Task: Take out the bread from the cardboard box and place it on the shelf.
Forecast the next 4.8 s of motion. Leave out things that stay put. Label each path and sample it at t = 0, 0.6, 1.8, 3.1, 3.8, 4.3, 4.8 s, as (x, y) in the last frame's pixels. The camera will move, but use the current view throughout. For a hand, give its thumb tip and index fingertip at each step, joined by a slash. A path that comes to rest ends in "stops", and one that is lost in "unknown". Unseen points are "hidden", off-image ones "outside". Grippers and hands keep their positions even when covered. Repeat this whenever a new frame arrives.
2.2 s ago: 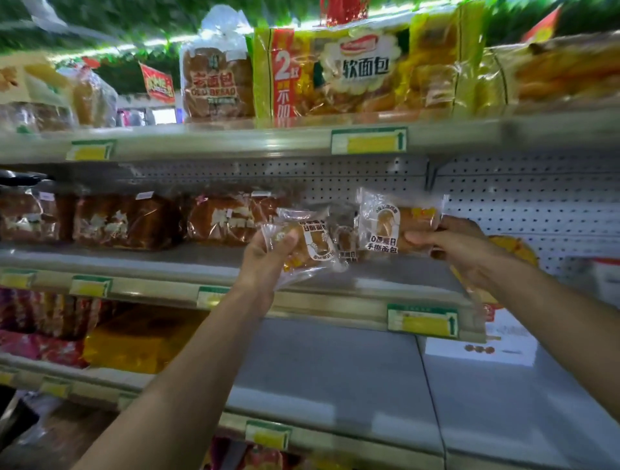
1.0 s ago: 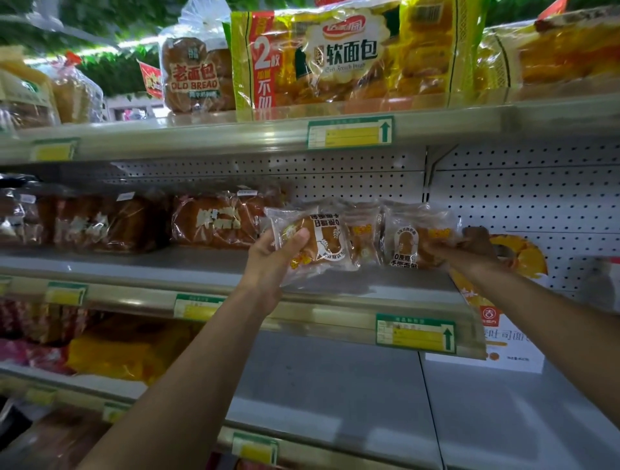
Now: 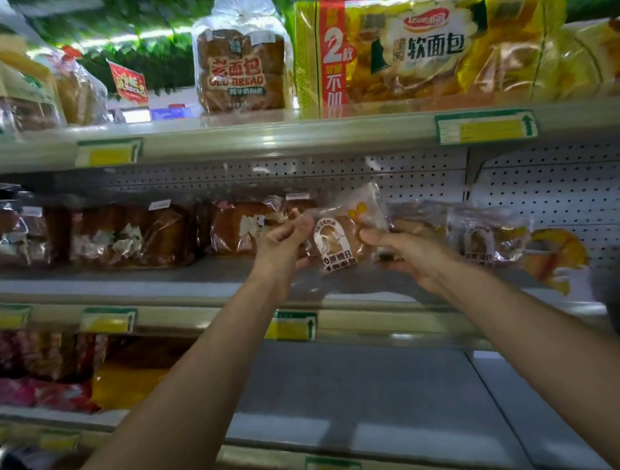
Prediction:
small clear-wrapped bread packet: (346, 233) (351, 249) (353, 240) stops
left hand: (313, 219)/(317, 221) (320, 227)/(317, 231) (184, 355)/(189, 341) outside outside outside outside
right hand: (361, 237)/(363, 223) (362, 239)/(371, 234) (204, 346)/(198, 341) outside outside outside outside

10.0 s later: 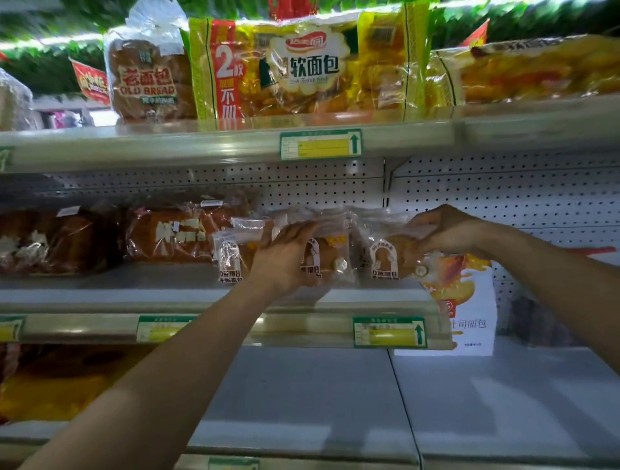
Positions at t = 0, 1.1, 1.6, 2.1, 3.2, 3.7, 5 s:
left hand: (321, 279)/(316, 215) (327, 276)/(321, 220) (239, 283)/(232, 264) outside outside outside outside
right hand: (406, 259)/(405, 235) (384, 246)/(399, 212) (270, 269)/(269, 260) outside outside outside outside

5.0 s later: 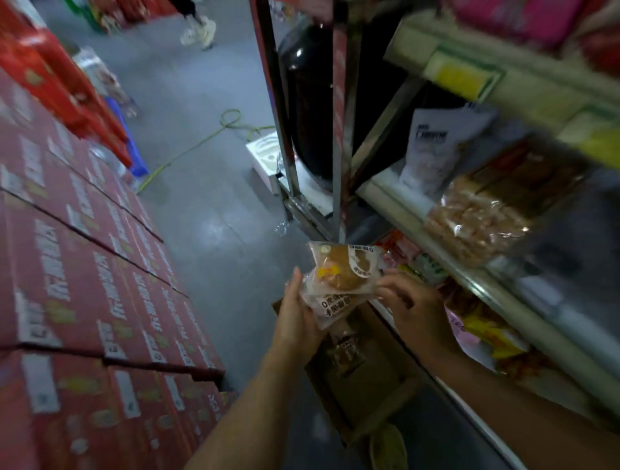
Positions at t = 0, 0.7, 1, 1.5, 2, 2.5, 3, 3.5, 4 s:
small clear-wrapped bread packet: (344, 268) (556, 163) hidden hidden hidden hidden hidden hidden hidden
small clear-wrapped bread packet: (331, 303) (499, 298) hidden hidden hidden hidden hidden hidden hidden
left hand: (303, 276)/(331, 278) (522, 43)/(579, 135) unknown
right hand: (380, 289)/(372, 289) outside unknown

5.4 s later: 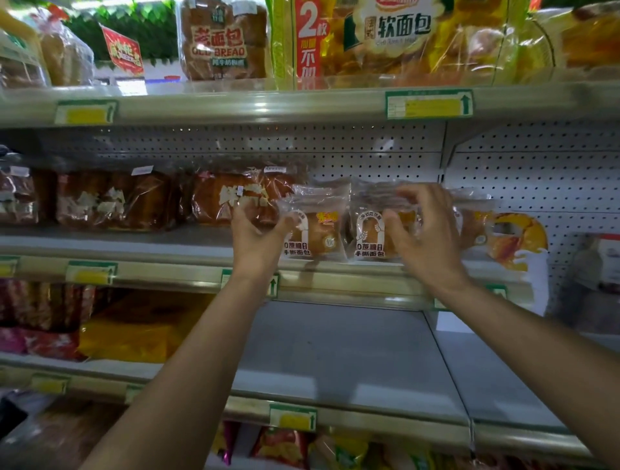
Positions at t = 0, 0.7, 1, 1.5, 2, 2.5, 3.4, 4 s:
left hand: (300, 214)/(263, 200) outside outside outside outside outside outside outside
right hand: (383, 211)/(395, 193) (14, 416)/(16, 422) outside outside outside outside outside outside

